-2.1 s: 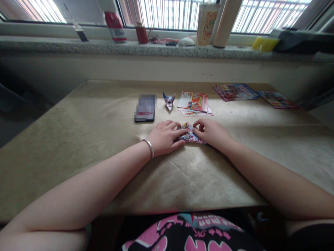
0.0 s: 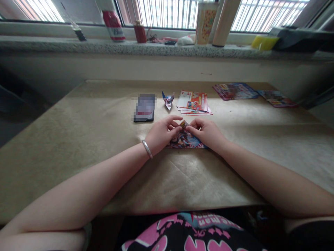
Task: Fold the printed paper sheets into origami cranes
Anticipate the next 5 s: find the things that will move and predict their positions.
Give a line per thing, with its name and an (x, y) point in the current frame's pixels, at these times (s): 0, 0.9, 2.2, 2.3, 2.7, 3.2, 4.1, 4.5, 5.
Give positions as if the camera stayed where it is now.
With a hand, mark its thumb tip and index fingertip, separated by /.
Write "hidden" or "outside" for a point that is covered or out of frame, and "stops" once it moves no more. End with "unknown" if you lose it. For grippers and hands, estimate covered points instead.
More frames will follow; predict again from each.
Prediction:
colorful printed square paper sheet: (185, 138) (183, 140) (181, 142) (181, 142) (180, 141) (180, 142) (191, 131) (189, 128) (190, 129)
left hand: (183, 129)/(184, 122) (184, 126)/(181, 127) (183, 127)/(178, 130) (182, 127)/(178, 130) (181, 127)/(175, 127) (181, 128)/(177, 128) (186, 137)/(188, 132) (186, 141)/(188, 130) (184, 142)/(186, 133)
right hand: (186, 128)/(191, 132) (185, 129)/(185, 127) (181, 127)/(182, 129) (180, 126)/(181, 128) (178, 126)/(179, 128) (179, 126)/(180, 128) (184, 120)/(184, 121) (184, 117)/(185, 119) (184, 117)/(184, 119)

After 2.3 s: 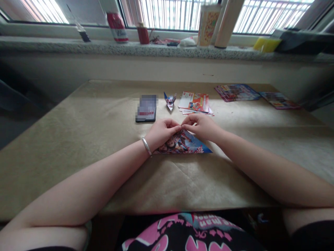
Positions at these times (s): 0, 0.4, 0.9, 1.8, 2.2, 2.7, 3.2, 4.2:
colorful printed square paper sheet: (182, 143) (181, 142) (181, 142) (193, 132) (191, 129) (191, 129) (191, 129) (187, 127)
left hand: (184, 128)/(180, 130) (182, 128)/(177, 128) (183, 128)/(179, 128) (188, 138)/(190, 132) (188, 142)/(190, 130) (186, 143)/(188, 133) (184, 145)/(187, 138) (184, 148)/(188, 138)
right hand: (182, 127)/(183, 129) (180, 127)/(181, 128) (181, 127)/(181, 128) (185, 120)/(185, 122) (185, 117)/(186, 120) (186, 117)/(185, 120) (185, 117)/(185, 120) (195, 137)/(189, 139)

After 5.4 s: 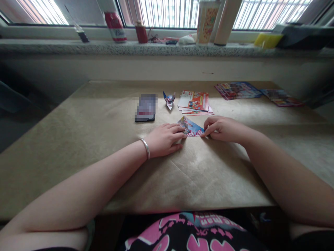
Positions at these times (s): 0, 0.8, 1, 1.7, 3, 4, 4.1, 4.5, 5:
left hand: (183, 146)/(187, 137) (182, 146)/(187, 137) (182, 146)/(187, 138) (181, 141)/(189, 133) (166, 137)/(164, 139) (176, 134)/(180, 129) (177, 133)/(178, 130) (176, 127)/(172, 131) (181, 130)/(182, 130)
right hand: (210, 133)/(201, 137) (222, 131)/(215, 138) (218, 125)/(212, 131) (195, 135)/(189, 136) (197, 135)/(190, 137) (193, 133)/(188, 130) (193, 133)/(188, 130) (193, 132)/(192, 132) (190, 132)/(191, 132)

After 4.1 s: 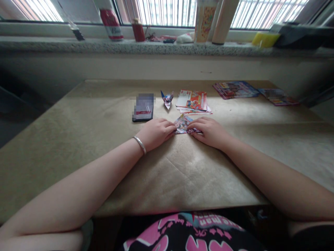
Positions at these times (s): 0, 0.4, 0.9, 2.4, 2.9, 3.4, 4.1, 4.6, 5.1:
colorful printed square paper sheet: (183, 125) (183, 124) (184, 124) (178, 121) (180, 121) (184, 124) (184, 125) (185, 124) (190, 119)
left hand: (175, 133)/(176, 130) (174, 127)/(170, 130) (179, 130)/(180, 130) (171, 122)/(168, 126) (172, 124)/(170, 125) (179, 129)/(178, 130) (175, 129)/(174, 130) (167, 124)/(167, 126) (157, 117)/(158, 118)
right hand: (191, 133)/(187, 130) (192, 132)/(190, 131) (188, 132)/(189, 132) (202, 124)/(200, 125) (200, 123)/(197, 120) (187, 132)/(186, 131) (189, 131)/(189, 133) (196, 128)/(194, 130) (205, 123)/(203, 125)

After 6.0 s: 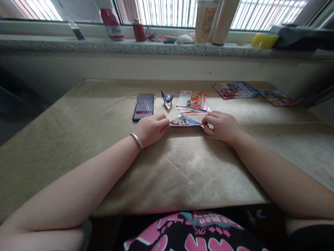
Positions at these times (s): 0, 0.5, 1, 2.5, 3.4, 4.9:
colorful printed square paper sheet: (185, 121) (184, 123) (184, 124) (183, 119) (184, 129) (185, 132)
left hand: (169, 126)/(166, 128) (168, 130)/(165, 132) (172, 130)/(172, 121) (172, 130)/(177, 126) (174, 136)/(180, 121) (175, 138)/(175, 134)
right hand: (205, 125)/(204, 126) (213, 126)/(211, 126) (201, 127)/(199, 124) (202, 125)/(199, 126) (195, 135)/(194, 129) (208, 126)/(205, 126)

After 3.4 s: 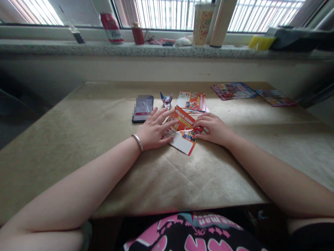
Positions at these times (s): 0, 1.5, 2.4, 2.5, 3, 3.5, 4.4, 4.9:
colorful printed square paper sheet: (183, 130) (184, 133) (181, 128) (181, 126) (181, 121) (180, 122) (180, 121) (178, 121)
left hand: (173, 137)/(179, 122) (174, 139)/(174, 135) (176, 139)/(177, 134) (179, 148)/(181, 136) (175, 137)/(176, 138) (174, 129)/(173, 135) (172, 131)/(168, 130) (175, 135)/(179, 132)
right hand: (194, 136)/(192, 130) (206, 127)/(204, 127) (195, 138)/(190, 137) (194, 137)/(191, 137) (196, 134)/(194, 133) (195, 134)/(194, 135) (192, 134)/(185, 133) (191, 132)/(182, 129)

